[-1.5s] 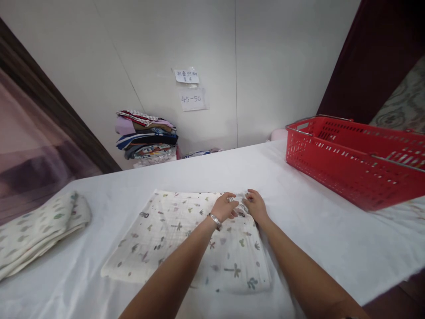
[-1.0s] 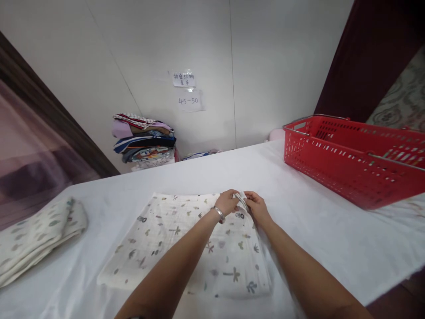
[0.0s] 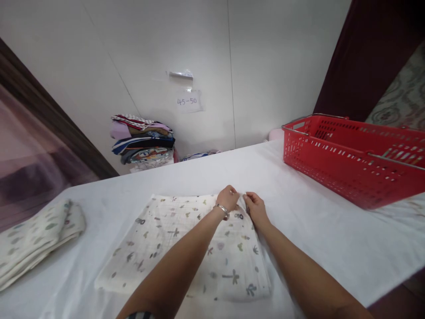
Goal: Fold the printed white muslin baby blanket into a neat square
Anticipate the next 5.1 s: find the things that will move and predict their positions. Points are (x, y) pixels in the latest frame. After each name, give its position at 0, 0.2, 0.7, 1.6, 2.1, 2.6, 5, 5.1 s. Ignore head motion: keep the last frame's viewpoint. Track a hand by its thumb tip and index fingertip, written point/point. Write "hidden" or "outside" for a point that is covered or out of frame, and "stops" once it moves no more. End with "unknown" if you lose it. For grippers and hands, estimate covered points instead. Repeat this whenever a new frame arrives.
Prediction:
printed white muslin baby blanket: (189, 241) (189, 242) (189, 242) (192, 244) (192, 242) (189, 240) (205, 245) (206, 245)
left hand: (238, 196)/(237, 194) (245, 196)/(243, 195) (241, 195)/(239, 198) (227, 200)/(225, 192) (224, 207)/(222, 196) (237, 205)/(233, 210) unknown
right hand: (244, 196)/(244, 196) (247, 196)/(246, 196) (246, 195)/(245, 195) (245, 198)/(245, 197) (245, 199)/(246, 193) (238, 208)/(237, 197) (247, 197)/(253, 188) (248, 197)/(253, 188)

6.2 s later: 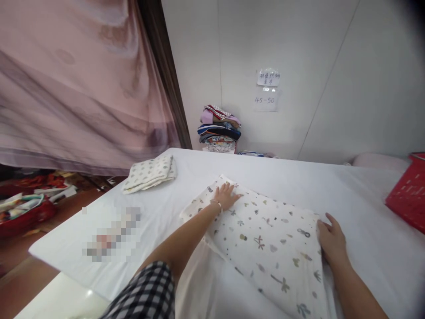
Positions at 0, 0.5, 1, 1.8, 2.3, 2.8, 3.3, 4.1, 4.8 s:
printed white muslin baby blanket: (260, 236) (254, 231) (246, 224) (232, 219) (223, 214) stops
left hand: (242, 197)/(236, 188) outside/(316, 302) outside/(328, 312) (272, 258)/(274, 245) (197, 210)/(202, 207) (189, 208)/(194, 206) (188, 210)/(191, 207) (188, 208)/(191, 210) (188, 208)/(191, 211)
right hand: (317, 220)/(326, 214) (316, 219)/(320, 213) (310, 218)/(317, 211) (301, 196)/(301, 191) (238, 171)/(240, 170) (224, 177)/(227, 177) (219, 172)/(223, 175) (222, 180)/(218, 181) (227, 184)/(231, 175)

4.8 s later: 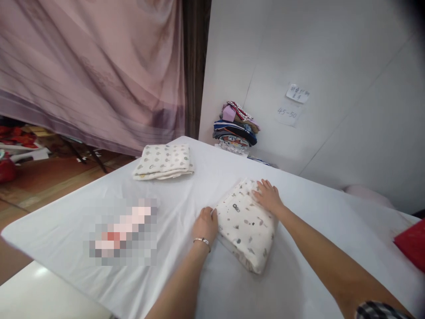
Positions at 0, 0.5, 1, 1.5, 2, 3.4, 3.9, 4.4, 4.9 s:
printed white muslin baby blanket: (247, 223) (244, 220) (248, 216) (251, 217) (249, 218) (243, 220) (246, 224) (249, 223) (262, 207)
left hand: (214, 211)/(214, 214) (213, 210)/(214, 214) (214, 209)/(214, 212) (215, 209)/(214, 210) (214, 208)/(213, 209) (213, 210)/(211, 212) (216, 213)/(210, 219) (219, 211)/(213, 210) (233, 192)/(230, 175)
right hand: (254, 191)/(256, 183) (255, 200)/(255, 190) (247, 244)/(242, 225) (246, 256)/(246, 234) (260, 265)/(248, 242) (255, 202)/(259, 196) unknown

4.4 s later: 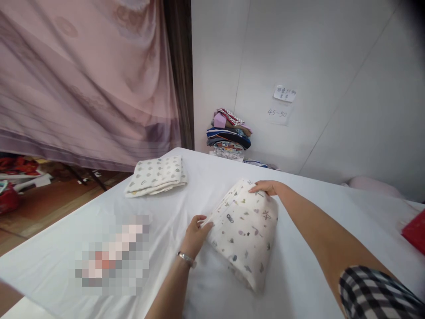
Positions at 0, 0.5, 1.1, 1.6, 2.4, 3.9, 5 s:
printed white muslin baby blanket: (244, 230) (251, 214) (252, 233) (261, 271) (265, 229) (268, 240) (266, 239)
left hand: (211, 222)/(206, 220) (218, 201)/(216, 184) (257, 190)/(276, 158) unknown
right hand: (250, 193)/(247, 190) (282, 182)/(277, 178) (320, 229)/(314, 224) (337, 301)/(317, 229) (310, 231)/(306, 213) (275, 251)/(275, 232) (310, 264)/(314, 246)

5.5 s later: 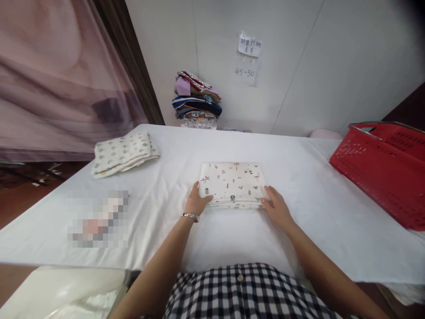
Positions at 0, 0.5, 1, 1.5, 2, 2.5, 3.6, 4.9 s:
left hand: (210, 196)/(198, 182) (207, 208)/(212, 198) (198, 209)/(198, 202) (205, 210)/(204, 203) (195, 212)/(200, 206) (199, 205)/(199, 202) (202, 202)/(204, 195) (203, 200)/(204, 194)
right hand: (264, 199)/(264, 187) (259, 207)/(253, 198) (260, 209)/(255, 198) (261, 209)/(257, 198) (264, 209)/(258, 201) (260, 211)/(257, 200) (269, 206)/(271, 196) (267, 202)/(265, 193)

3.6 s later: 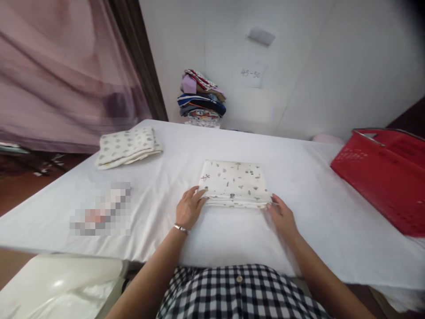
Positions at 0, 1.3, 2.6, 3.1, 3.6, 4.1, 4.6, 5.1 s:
left hand: (204, 198)/(206, 191) (205, 196)/(206, 191) (202, 204)/(204, 189) (200, 199)/(203, 191) (211, 195)/(206, 183) (218, 189)/(211, 179) (221, 176)/(214, 166) unknown
right hand: (270, 206)/(273, 196) (268, 201)/(267, 193) (269, 209)/(269, 196) (269, 206)/(267, 200) (262, 200)/(262, 187) (247, 188)/(252, 178) (244, 175)/(250, 166) (256, 170)/(265, 164)

